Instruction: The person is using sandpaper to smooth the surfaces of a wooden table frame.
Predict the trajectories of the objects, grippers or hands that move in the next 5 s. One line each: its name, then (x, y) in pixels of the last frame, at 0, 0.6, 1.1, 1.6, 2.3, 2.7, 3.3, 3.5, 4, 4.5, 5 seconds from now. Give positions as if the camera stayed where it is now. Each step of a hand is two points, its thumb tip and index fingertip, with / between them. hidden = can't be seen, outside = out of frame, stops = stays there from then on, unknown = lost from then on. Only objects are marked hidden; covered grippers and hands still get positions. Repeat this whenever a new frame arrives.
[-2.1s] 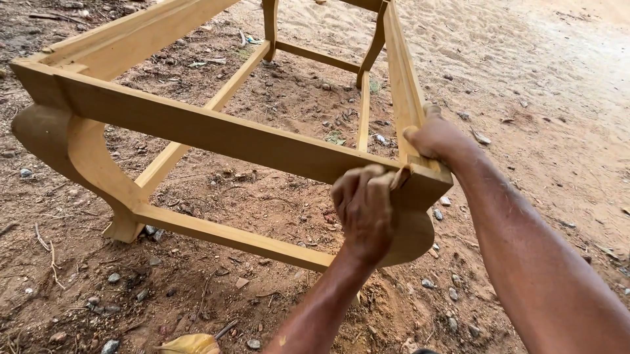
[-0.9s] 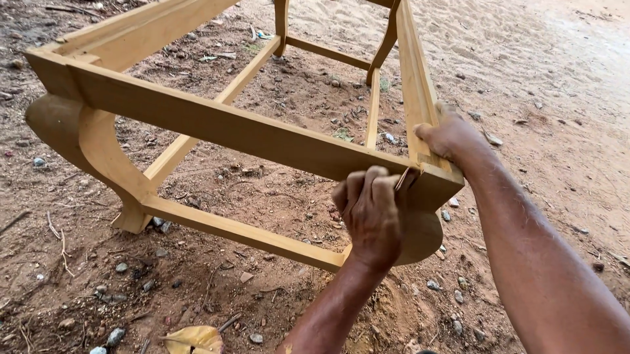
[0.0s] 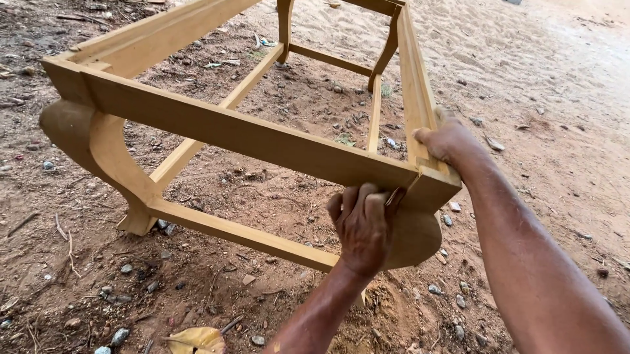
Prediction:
folded reddish-brown sandpaper piece: (393, 198) (387, 193) (392, 191) (401, 185) (391, 206) (407, 210) (369, 217) (378, 222) (406, 250) (419, 249) (439, 191)
left hand: (396, 194)/(387, 199) (386, 191)/(382, 194) (386, 190)/(385, 196) (389, 187)/(387, 192) (387, 210)/(386, 207) (412, 214)/(409, 197) (377, 220)/(371, 210) (368, 224)/(375, 216) (385, 263)/(388, 237) (361, 268)/(355, 249) (348, 263)/(332, 234)
right hand: (415, 136)/(444, 109) (409, 135)/(437, 107) (408, 135)/(436, 107) (412, 134)/(440, 108) (414, 138)/(441, 114) (418, 145)/(442, 120) (419, 141)/(445, 116) (431, 134)/(450, 118) (401, 286)/(392, 235) (427, 257)/(424, 244) (437, 206)/(438, 200)

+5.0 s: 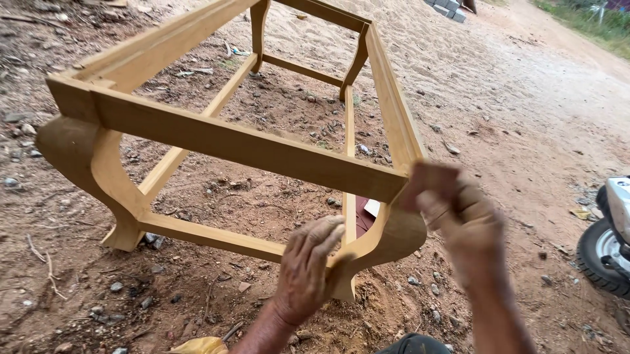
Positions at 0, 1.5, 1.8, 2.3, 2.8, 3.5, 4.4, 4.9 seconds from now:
folded reddish-brown sandpaper piece: (430, 186) (405, 190) (406, 194) hidden hidden hidden hidden hidden
left hand: (354, 252)/(340, 227) (392, 198)/(401, 176) (399, 194)/(399, 180) (401, 182)/(396, 175) (399, 194)/(399, 182) (403, 196)/(404, 184) (362, 185)/(375, 176) (373, 191)/(381, 186)
right hand: (429, 198)/(429, 194) (401, 143)/(413, 131) (402, 143)/(412, 132) (403, 143)/(410, 134) (404, 144)/(410, 136) (407, 146)/(410, 138) stops

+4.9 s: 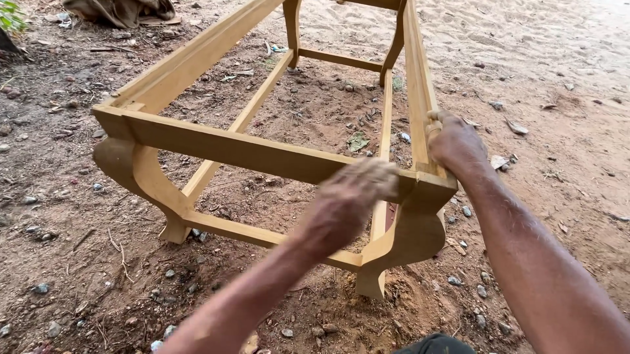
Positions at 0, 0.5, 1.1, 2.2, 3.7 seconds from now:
left hand: (373, 183)/(384, 177) (378, 189)/(388, 180) (308, 171)/(320, 166) (290, 162)/(303, 157) (323, 161)/(333, 158)
right hand: (430, 128)/(432, 118) (433, 136)/(433, 118) (438, 134)/(440, 120) (438, 138)/(441, 118) (433, 126)/(435, 113)

